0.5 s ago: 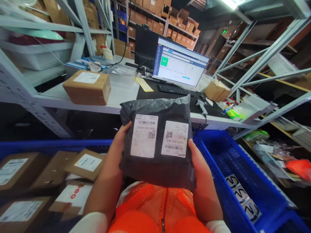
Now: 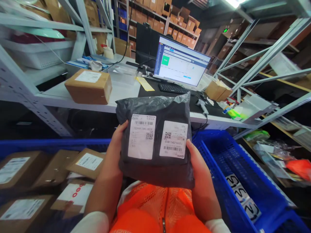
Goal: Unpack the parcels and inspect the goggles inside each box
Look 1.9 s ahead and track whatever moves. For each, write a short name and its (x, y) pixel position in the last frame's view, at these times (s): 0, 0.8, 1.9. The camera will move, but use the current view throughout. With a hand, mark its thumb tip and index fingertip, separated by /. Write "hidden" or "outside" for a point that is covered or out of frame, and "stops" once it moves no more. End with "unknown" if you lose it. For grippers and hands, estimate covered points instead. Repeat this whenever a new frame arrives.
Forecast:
dark gray plastic mailer parcel with two white labels: (155, 140) (160, 145) (165, 148)
left hand: (131, 120)/(132, 119) (134, 121)/(135, 119) (140, 120)/(140, 120)
right hand: (186, 138)/(174, 136) (187, 142)/(176, 142) (189, 148)/(184, 145)

